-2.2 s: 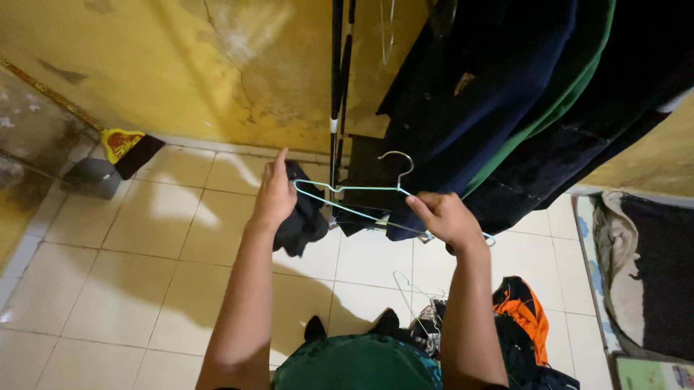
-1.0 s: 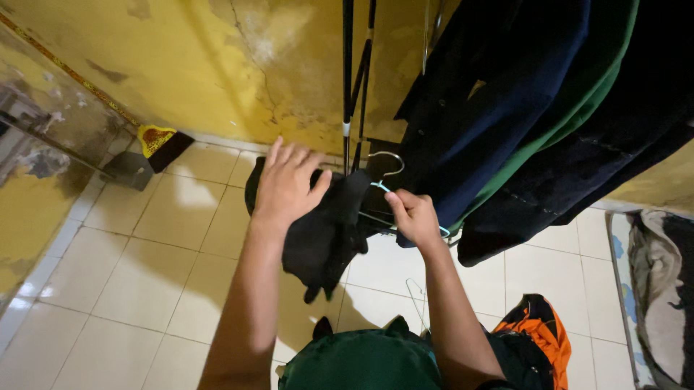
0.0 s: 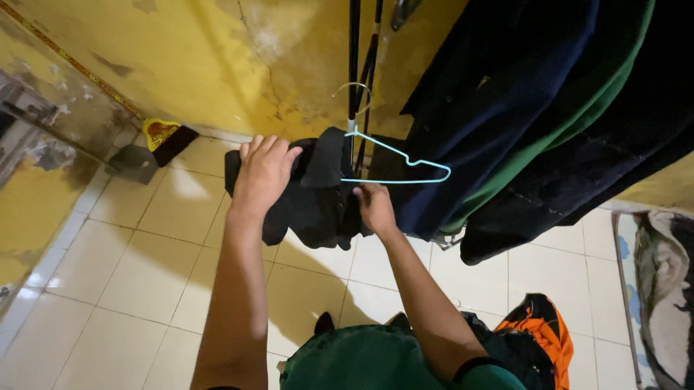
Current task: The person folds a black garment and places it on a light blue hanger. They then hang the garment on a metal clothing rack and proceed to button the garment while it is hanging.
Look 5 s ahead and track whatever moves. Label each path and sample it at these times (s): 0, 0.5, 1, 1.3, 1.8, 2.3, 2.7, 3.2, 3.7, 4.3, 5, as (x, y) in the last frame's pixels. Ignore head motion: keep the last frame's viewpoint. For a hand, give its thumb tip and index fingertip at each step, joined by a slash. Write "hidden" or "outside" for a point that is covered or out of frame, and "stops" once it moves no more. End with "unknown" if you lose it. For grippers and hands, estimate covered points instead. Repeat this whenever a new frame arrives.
black collared shirt: (312, 195) (321, 217) (332, 215) (332, 201) (323, 185) (332, 195) (341, 200) (355, 198) (372, 191) (395, 171) (408, 187)
light blue hanger: (358, 146) (311, 151) (306, 160) (322, 157) (344, 122) (356, 137) (373, 141) (392, 141) (426, 135) (442, 105) (455, 105)
left hand: (299, 152)/(287, 154) (256, 163)/(251, 157) (250, 171)/(243, 170) (261, 167)/(252, 164) (287, 151)/(279, 152) (294, 153)/(286, 149) (309, 155)/(300, 155) (323, 158)/(317, 152) (347, 182)/(335, 153) (386, 184)/(370, 153) (398, 187)/(374, 182)
right hand: (356, 189)/(361, 185) (390, 211)/(389, 196) (422, 154)/(429, 149) (443, 132)/(449, 130) (384, 173)/(395, 146) (395, 154)/(407, 152) (407, 135)/(411, 139) (422, 162)/(420, 157) (439, 152)/(447, 165) (451, 122)/(453, 139) (462, 131)/(469, 131)

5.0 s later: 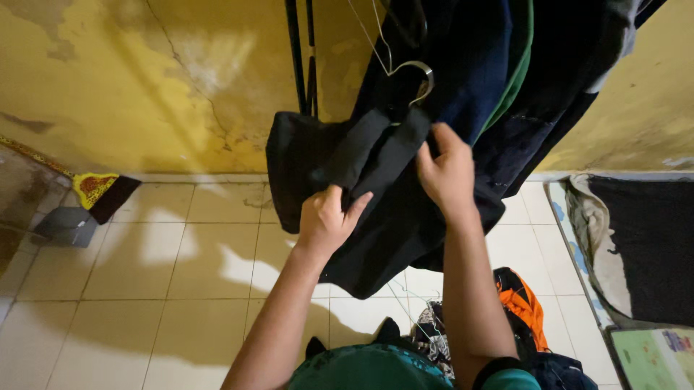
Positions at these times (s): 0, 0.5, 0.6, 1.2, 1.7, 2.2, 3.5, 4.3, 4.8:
black collared shirt: (377, 195) (473, 198) (483, 204) (425, 187) (379, 216) (388, 165) (411, 118) (436, 119) (429, 99)
light blue hanger: (406, 113) (555, 44) (548, 48) (466, 84) (409, 121) (454, 50) outside outside outside
thin wire hanger: (377, 38) (377, 38) (377, 38) outside outside outside (321, 3) outside outside
black plastic hanger: (410, 24) (410, 24) (410, 24) outside outside outside outside outside outside
left hand: (368, 197)/(344, 197) (418, 181)/(408, 166) (412, 142)/(407, 136) (390, 65)/(430, 22) (381, 62)/(408, 18) (356, 70)/(370, 52) (399, 57)/(383, 11) (398, 6)/(381, 3) outside
right hand: (417, 135)/(423, 134) (555, 113)/(568, 120) (555, 110)/(566, 111) (461, 129)/(474, 134) (404, 171)/(410, 155) (430, 107)/(444, 94) outside outside outside

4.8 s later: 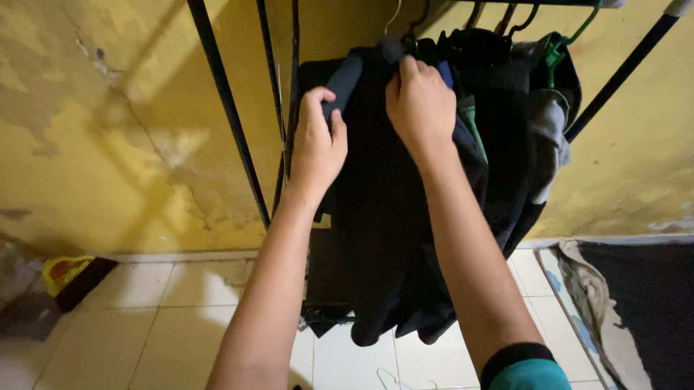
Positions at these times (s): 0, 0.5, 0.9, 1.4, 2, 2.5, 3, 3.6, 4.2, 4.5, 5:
black collared shirt: (374, 190) (373, 177) (368, 186) (360, 186) stops
light blue hanger: (388, 28) (355, 45) stops
left hand: (339, 109)/(329, 91) (335, 125)/(325, 113) (344, 150)/(330, 135) (347, 140)/(336, 130) (327, 136)/(326, 123) (334, 134)/(330, 123) (331, 135)/(328, 121) (333, 137)/(330, 122) (331, 134)/(330, 122) (331, 137)/(332, 125) (332, 139)/(331, 129)
right hand: (395, 73)/(404, 68) (341, 155)/(365, 130) (356, 145)/(355, 140) (364, 139)/(362, 137) (418, 120)/(409, 116) (368, 133)/(376, 120) (353, 150)/(355, 145) (339, 153)/(346, 153) (361, 141)/(352, 142) (365, 142)/(362, 134) (353, 147)/(356, 147)

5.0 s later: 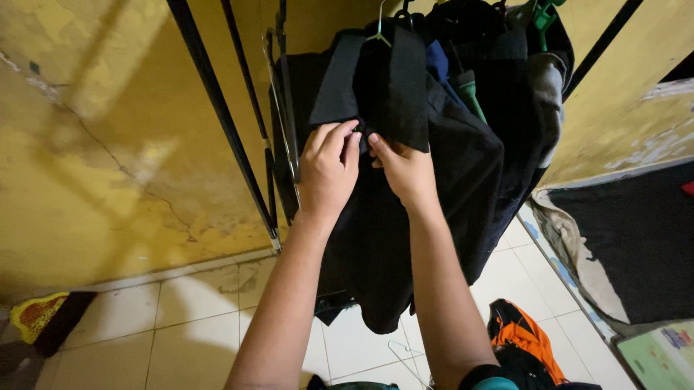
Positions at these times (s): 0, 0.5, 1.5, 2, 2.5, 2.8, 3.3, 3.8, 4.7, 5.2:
left hand: (357, 132)/(354, 121) (361, 134)/(359, 122) (356, 134)/(355, 119) (361, 129)/(354, 116) (344, 119)/(343, 113) (345, 119)/(343, 115) (355, 123)/(348, 121) (355, 119)/(345, 129) (349, 123)/(346, 127) (351, 122)/(326, 118)
right hand: (371, 135)/(372, 133) (372, 132)/(372, 132) (374, 143)/(373, 148) (366, 145)/(363, 143) (363, 138)/(361, 124) (364, 139)/(365, 125) (356, 135)/(364, 119) (364, 139)/(366, 125) (361, 138)/(362, 128) (362, 138)/(365, 137)

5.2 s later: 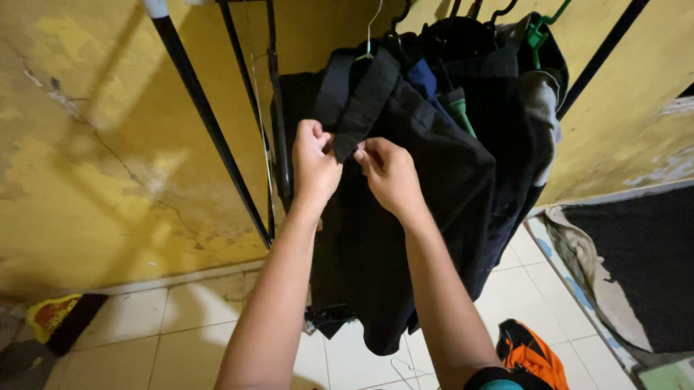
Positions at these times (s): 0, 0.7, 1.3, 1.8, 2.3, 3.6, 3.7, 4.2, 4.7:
black collared shirt: (385, 193) (382, 194) (381, 188) (384, 181) (385, 177) (383, 178) (386, 177) (394, 181) (393, 188)
left hand: (348, 137)/(324, 134) (350, 136)/(325, 139) (349, 149)/(339, 141) (341, 178)/(329, 165) (356, 194)/(350, 188) (354, 186)/(350, 182) (356, 185)/(351, 181) (363, 177)/(356, 187) (354, 178)/(348, 182)
right hand: (357, 153)/(361, 151) (359, 148)/(363, 142) (361, 149)/(355, 129) (355, 179)/(355, 173) (364, 191)/(363, 192) (371, 191)/(361, 186) (370, 189)/(361, 186) (366, 188)/(368, 183) (366, 183)/(368, 181)

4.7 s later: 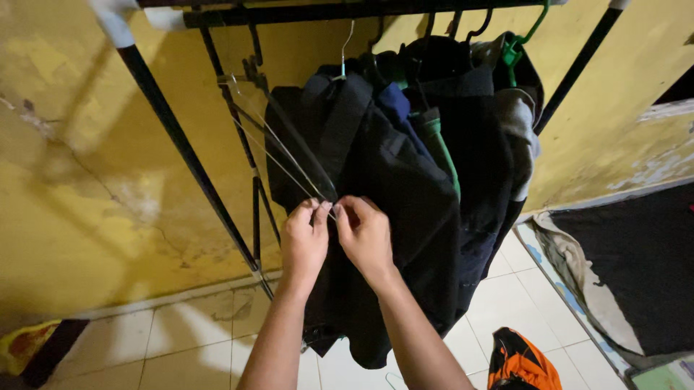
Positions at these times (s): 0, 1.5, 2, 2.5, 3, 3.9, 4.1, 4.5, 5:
black collared shirt: (367, 211) (362, 212) (360, 218) (358, 211) (358, 205) (356, 201) (357, 200) (363, 199) (364, 199)
left hand: (327, 202)/(321, 205) (337, 246)/(335, 237) (339, 264)/(341, 257) (327, 262)/(327, 259) (308, 257)/(303, 252) (319, 264)/(316, 254) (319, 262)/(314, 253) (322, 260)/(316, 252) (320, 254)/(313, 244)
right hand: (339, 207)/(341, 204) (344, 232)/(340, 227) (345, 233)/(338, 232) (333, 261)/(332, 261) (351, 260)/(346, 261) (327, 263)/(329, 260) (327, 265)/(328, 259) (324, 276)/(324, 262) (324, 265)/(329, 257)

